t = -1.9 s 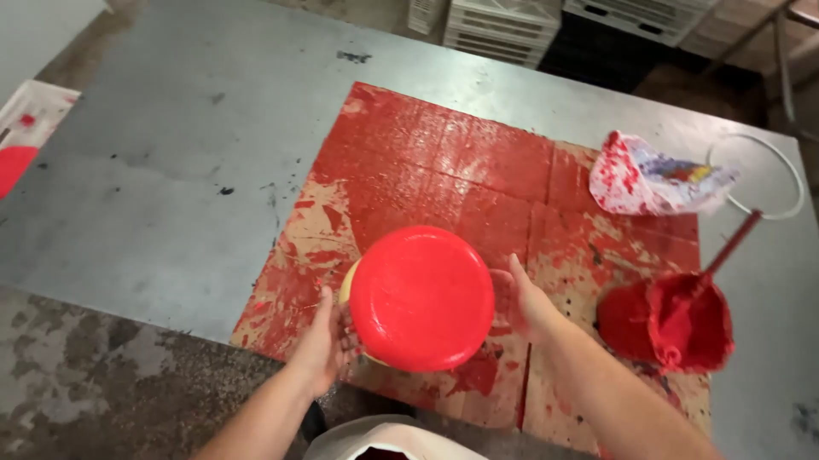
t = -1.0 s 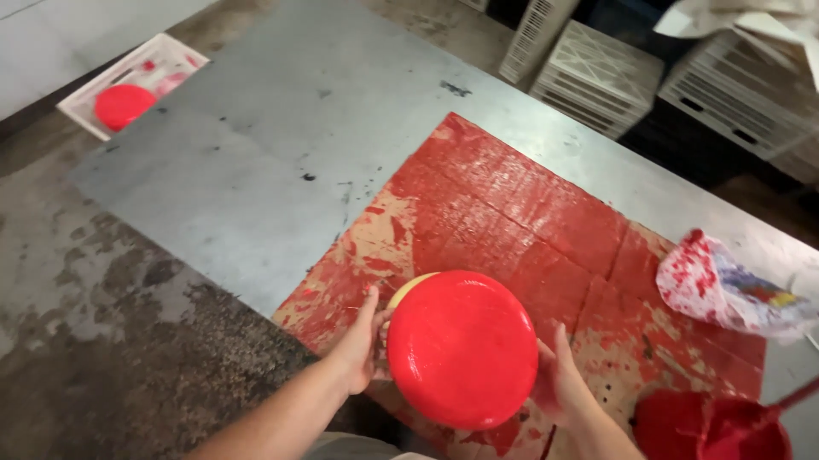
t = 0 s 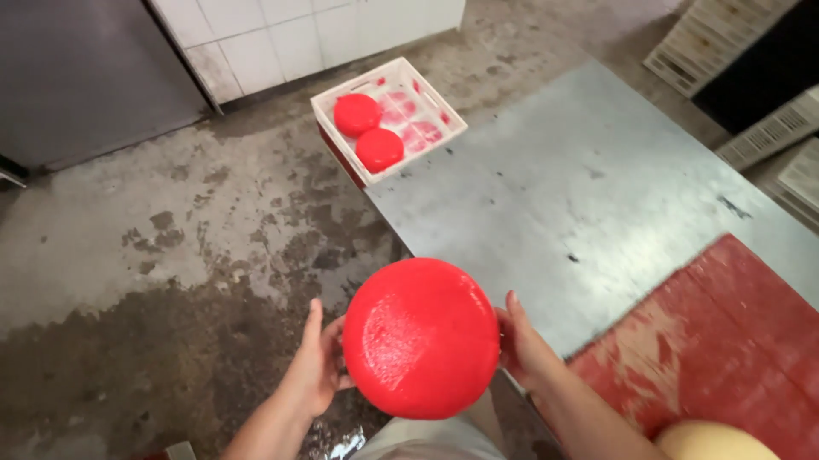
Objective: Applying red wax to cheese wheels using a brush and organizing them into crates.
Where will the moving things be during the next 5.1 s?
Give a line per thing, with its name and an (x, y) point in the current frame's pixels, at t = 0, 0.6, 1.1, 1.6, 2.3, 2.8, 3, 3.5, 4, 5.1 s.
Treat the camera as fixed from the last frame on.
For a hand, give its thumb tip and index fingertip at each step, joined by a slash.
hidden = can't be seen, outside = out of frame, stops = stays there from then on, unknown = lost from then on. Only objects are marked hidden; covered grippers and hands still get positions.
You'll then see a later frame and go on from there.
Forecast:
red waxed cheese wheel: (421, 337) (300, 151) (327, 71) (387, 81) (424, 136) (431, 134) stops
left hand: (313, 301)/(363, 315) (210, 128)/(250, 143) (286, 23)/(303, 49) (371, 43)/(379, 58) (415, 104)/(416, 117) (423, 105)/(418, 120) (417, 102)/(412, 107) (352, 158)/(349, 159) (358, 163)/(356, 173) (331, 127)/(333, 128)
right hand: (511, 294)/(467, 316) (361, 101)/(339, 129) (382, 59)/(358, 73) (427, 88)/(411, 90) (450, 141)/(442, 145) (455, 133)/(447, 138) (452, 125)/(447, 144) (391, 125)/(392, 128) (388, 131)/(388, 139) (392, 117)/(397, 127)

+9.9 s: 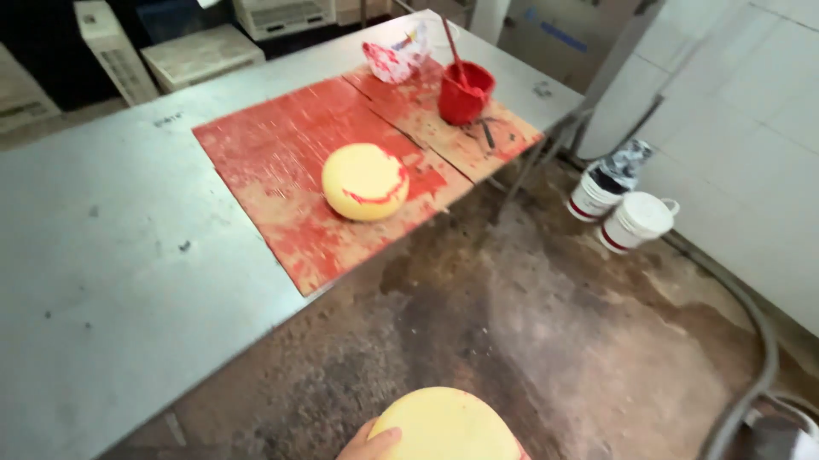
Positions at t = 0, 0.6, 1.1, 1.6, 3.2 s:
yellow cheese wheel: (443, 429) (377, 242) (365, 155) (358, 158) hidden
left hand: (390, 411)/(379, 414) (350, 247)/(326, 243) (343, 130)/(316, 135) (338, 147)/(314, 136) outside

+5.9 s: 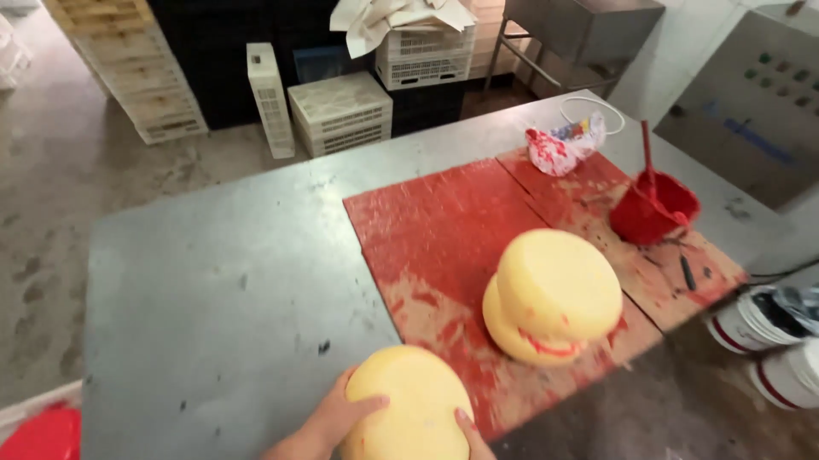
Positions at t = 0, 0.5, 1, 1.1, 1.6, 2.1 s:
yellow cheese wheel: (407, 409) (430, 225) (428, 225) (428, 225) hidden hidden
left hand: (385, 396)/(365, 367) (411, 223)/(388, 210) (395, 355)/(378, 314) (391, 395)/(377, 354) outside outside
right hand: (458, 386)/(434, 390) (447, 257)/(469, 248) (440, 408)/(440, 407) outside outside outside

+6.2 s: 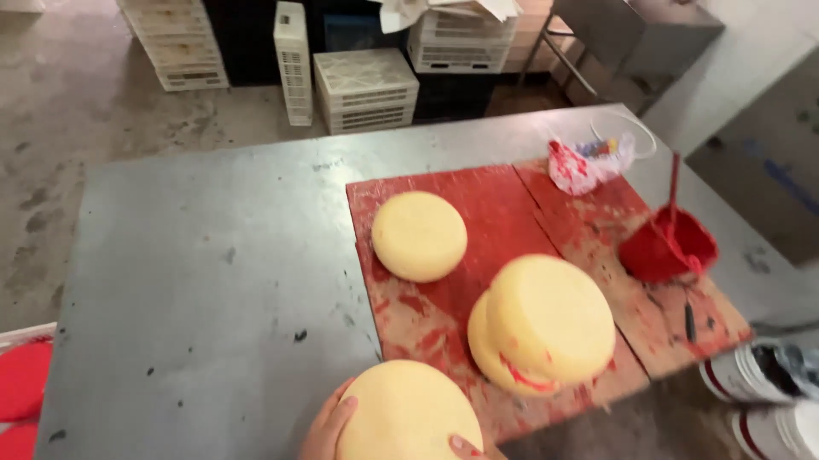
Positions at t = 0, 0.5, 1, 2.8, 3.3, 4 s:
yellow cheese wheel: (407, 417) (427, 199) (416, 196) (422, 200) stops
small paint roller with black handle: (691, 284) (691, 284) (691, 284) (691, 284) (691, 284) (710, 262)
left hand: (354, 392)/(360, 377) (376, 178)/(376, 172) (386, 185)/(367, 185) (582, 328)/(569, 286) (580, 330)/(536, 279) (584, 320)/(533, 283)

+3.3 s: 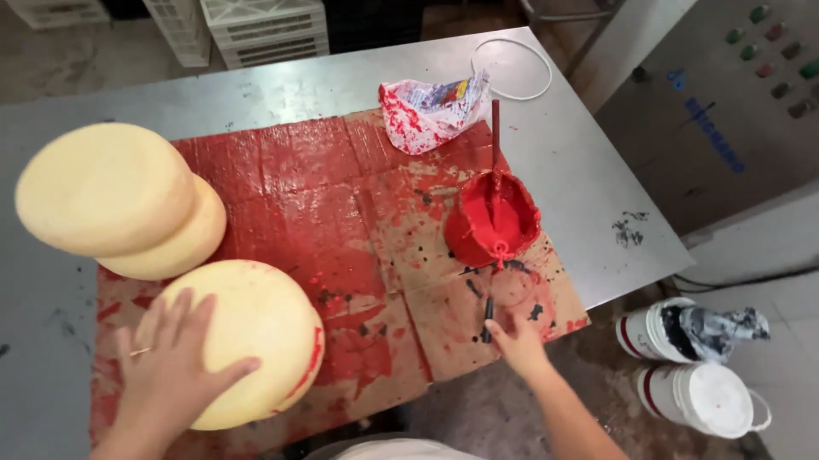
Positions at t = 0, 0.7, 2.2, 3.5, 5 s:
small paint roller with black handle: (495, 272) (513, 254) (531, 223) (531, 228) (522, 242)
left hand: (257, 364)/(210, 299) (259, 353)/(201, 305) stops
right hand: (488, 323)/(497, 321) (526, 283)/(525, 277) (550, 240)/(546, 236) (547, 248)/(544, 241) (537, 256)/(526, 257)

